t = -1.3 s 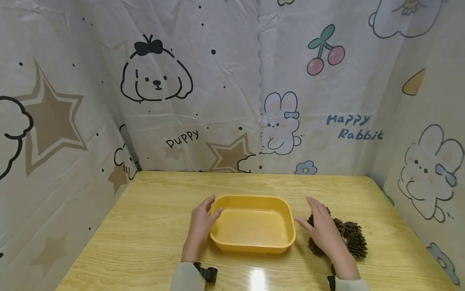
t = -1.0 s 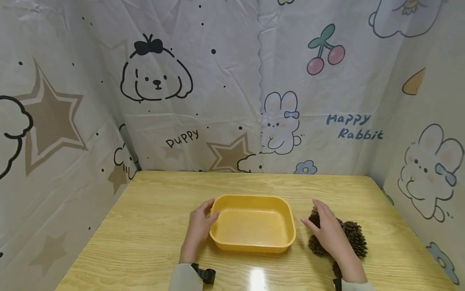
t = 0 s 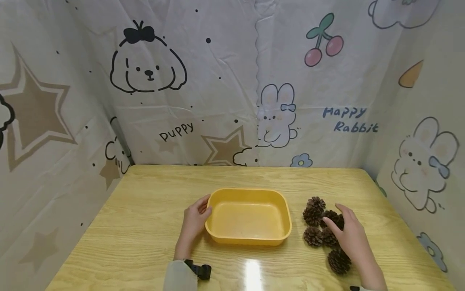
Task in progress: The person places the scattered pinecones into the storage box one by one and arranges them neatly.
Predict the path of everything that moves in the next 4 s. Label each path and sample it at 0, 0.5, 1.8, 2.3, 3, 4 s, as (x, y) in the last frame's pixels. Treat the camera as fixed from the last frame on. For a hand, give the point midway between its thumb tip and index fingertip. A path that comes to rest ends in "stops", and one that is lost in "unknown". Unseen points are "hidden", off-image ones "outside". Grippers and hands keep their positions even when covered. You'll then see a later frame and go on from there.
dark brown pinecone: (352, 238) (352, 238) (351, 236) (351, 236) (351, 233) (352, 226)
right hand: (326, 208) (344, 213) (347, 229) (347, 230) (349, 228) (352, 224)

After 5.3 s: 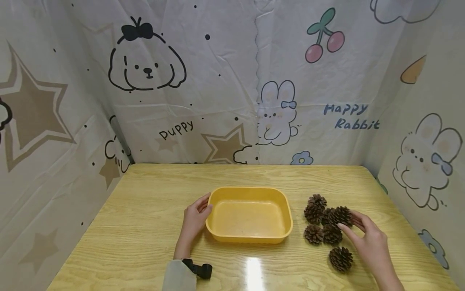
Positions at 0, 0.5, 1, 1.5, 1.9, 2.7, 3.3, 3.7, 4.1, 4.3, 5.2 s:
dark brown pinecone: (341, 217) (327, 214) (311, 211) (301, 209) (292, 206) (278, 203) (265, 203) (255, 205) (245, 204) (241, 204) (229, 204)
right hand: (340, 216) (326, 211) (312, 208) (302, 207) (294, 204) (280, 202) (266, 202) (255, 203) (247, 202) (242, 202) (229, 203)

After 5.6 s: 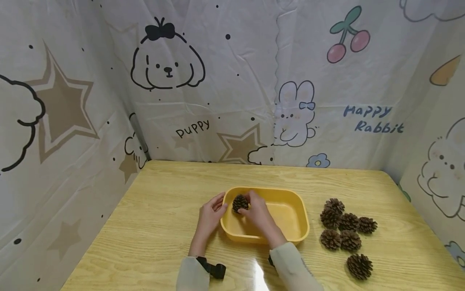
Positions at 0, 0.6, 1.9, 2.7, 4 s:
right hand: (241, 203) (239, 201) (240, 200) (246, 200) (272, 205)

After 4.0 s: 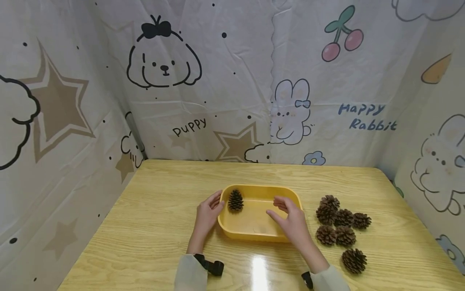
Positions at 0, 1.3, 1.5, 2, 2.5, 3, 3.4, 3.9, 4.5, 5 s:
dark brown pinecone: (354, 260) (354, 260) (354, 260) (354, 260) (354, 260) (354, 260) (355, 259) (355, 257) (353, 253) (353, 248)
right hand: (269, 203) (304, 217) (310, 221) (329, 230) (351, 241) (352, 246) (349, 249) (348, 247) (348, 243) (349, 240)

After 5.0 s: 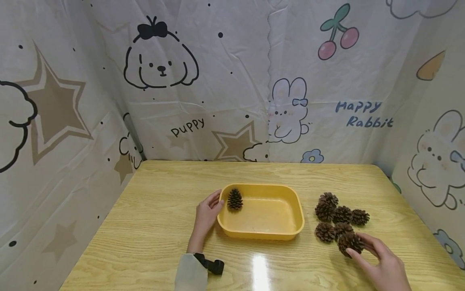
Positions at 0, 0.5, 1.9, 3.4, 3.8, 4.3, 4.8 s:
dark brown pinecone: (350, 244) (342, 237) (305, 218) (271, 203) (265, 201) (259, 200) (254, 199)
right hand: (348, 237) (338, 232) (304, 213) (270, 199) (263, 197) (258, 195) (253, 195)

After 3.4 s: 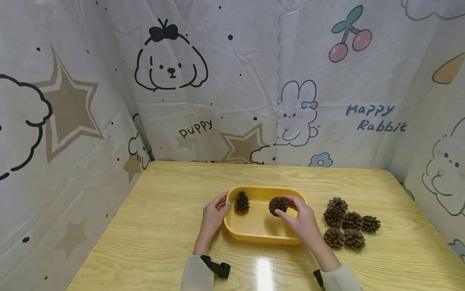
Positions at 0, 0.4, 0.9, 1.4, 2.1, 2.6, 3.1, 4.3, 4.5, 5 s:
dark brown pinecone: (279, 206) (273, 204) (267, 203) (262, 202) (260, 203) stops
right hand: (277, 202) (271, 200) (265, 198) (260, 198) (257, 199) (256, 199) (256, 199) (257, 198) (259, 198) (262, 197)

